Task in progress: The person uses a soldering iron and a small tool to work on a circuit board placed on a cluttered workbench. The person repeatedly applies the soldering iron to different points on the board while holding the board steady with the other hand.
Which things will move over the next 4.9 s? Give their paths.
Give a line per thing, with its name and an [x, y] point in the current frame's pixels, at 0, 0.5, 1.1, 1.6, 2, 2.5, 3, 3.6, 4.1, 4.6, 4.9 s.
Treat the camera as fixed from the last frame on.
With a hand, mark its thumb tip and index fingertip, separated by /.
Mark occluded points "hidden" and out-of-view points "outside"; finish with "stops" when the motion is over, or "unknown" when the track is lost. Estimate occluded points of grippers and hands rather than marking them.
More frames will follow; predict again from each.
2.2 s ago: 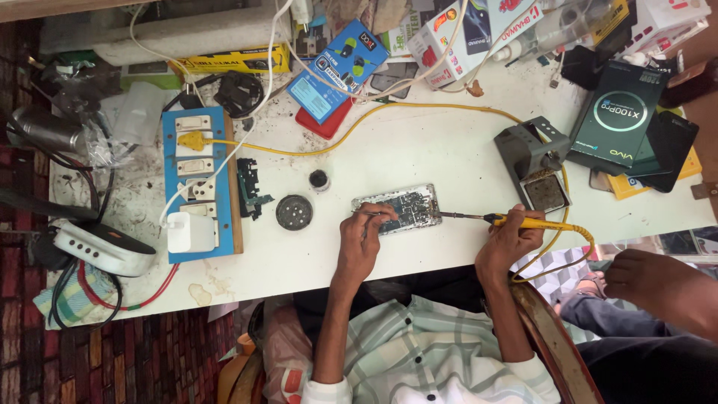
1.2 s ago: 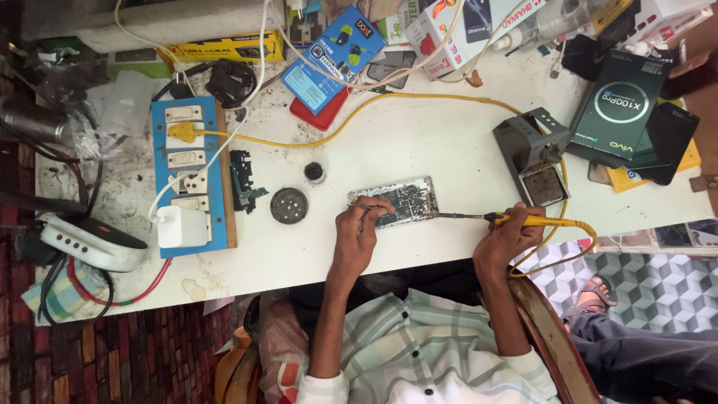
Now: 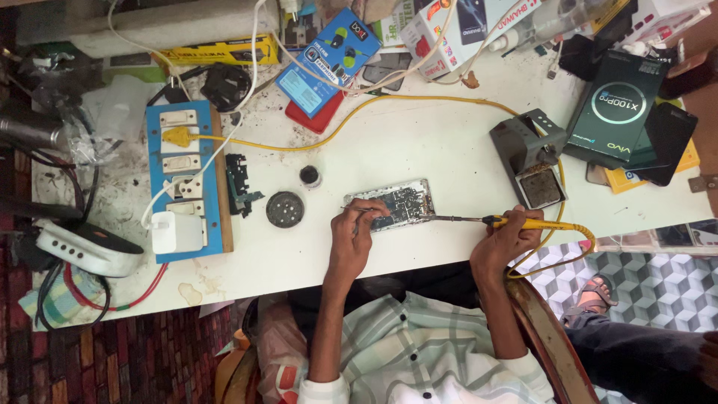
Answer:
metal tweezers: [363, 210] [363, 209] [362, 204] [363, 208] [362, 208] [358, 201] [370, 194] [343, 201] [356, 198] [358, 194] [349, 200]
left hand: [371, 209]/[383, 210] [373, 208]/[381, 209] [368, 209]/[380, 207] [371, 208]/[382, 210] [371, 208]/[381, 208] [361, 194]/[375, 194] [369, 184]/[385, 186] [332, 188]/[356, 186] [354, 189]/[373, 190] [355, 185]/[373, 185] [346, 186]/[363, 183]
right hand: [521, 207]/[514, 221] [521, 205]/[515, 218] [521, 203]/[513, 216] [516, 202]/[511, 214] [512, 200]/[506, 212] [522, 190]/[513, 201] [522, 199]/[517, 210] [520, 194]/[514, 206] [524, 195]/[515, 206] [524, 198]/[516, 212] [528, 198]/[520, 210]

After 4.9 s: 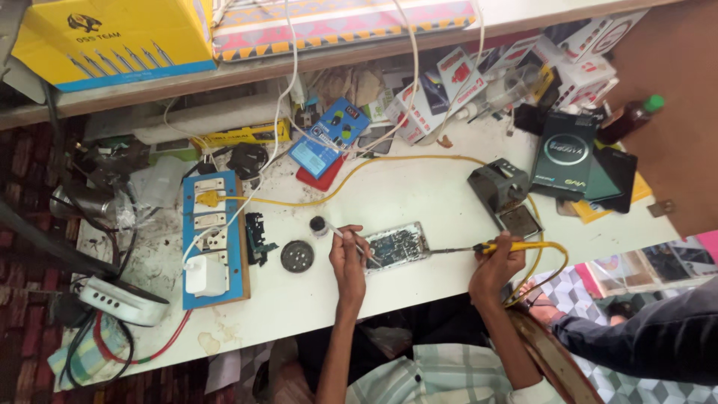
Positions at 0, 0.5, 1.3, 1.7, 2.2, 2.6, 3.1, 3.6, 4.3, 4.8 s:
yellow soldering iron: [487, 247] [483, 245] [483, 240] [474, 235] [470, 236] [477, 249] stops
metal tweezers: [351, 244] [356, 243] [349, 238] [357, 242] [356, 242] [357, 234] [363, 242] [368, 247] stops
left hand: [348, 231]/[363, 229] [351, 235]/[359, 228] [345, 228]/[356, 227] [349, 227]/[360, 225] [356, 236]/[367, 228] [349, 230]/[358, 223] [360, 235]/[369, 233] [370, 244]/[377, 241] [372, 242]/[384, 242] [375, 248]/[385, 246]
right hand: [505, 231]/[501, 243] [502, 230]/[497, 243] [502, 227]/[495, 239] [489, 221]/[486, 232] [486, 221]/[481, 233] [496, 233]/[489, 246] [487, 230]/[484, 244] stops

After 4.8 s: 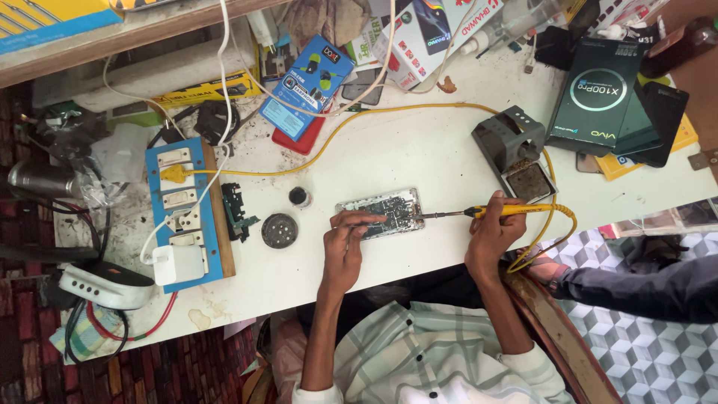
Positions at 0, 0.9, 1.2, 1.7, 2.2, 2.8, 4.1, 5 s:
left hand: [363, 222]/[375, 220] [360, 222]/[370, 218] [364, 222]/[369, 218] [365, 228]/[371, 226] [365, 227]/[371, 226] [362, 228]/[373, 223] [359, 234]/[369, 228] [363, 233]/[362, 236]
right hand: [500, 193]/[494, 207] [510, 196]/[501, 211] [507, 198]/[501, 213] [507, 198]/[501, 214] [502, 202]/[498, 216] [506, 204]/[501, 216] [501, 206]/[499, 218] [508, 209]/[505, 216]

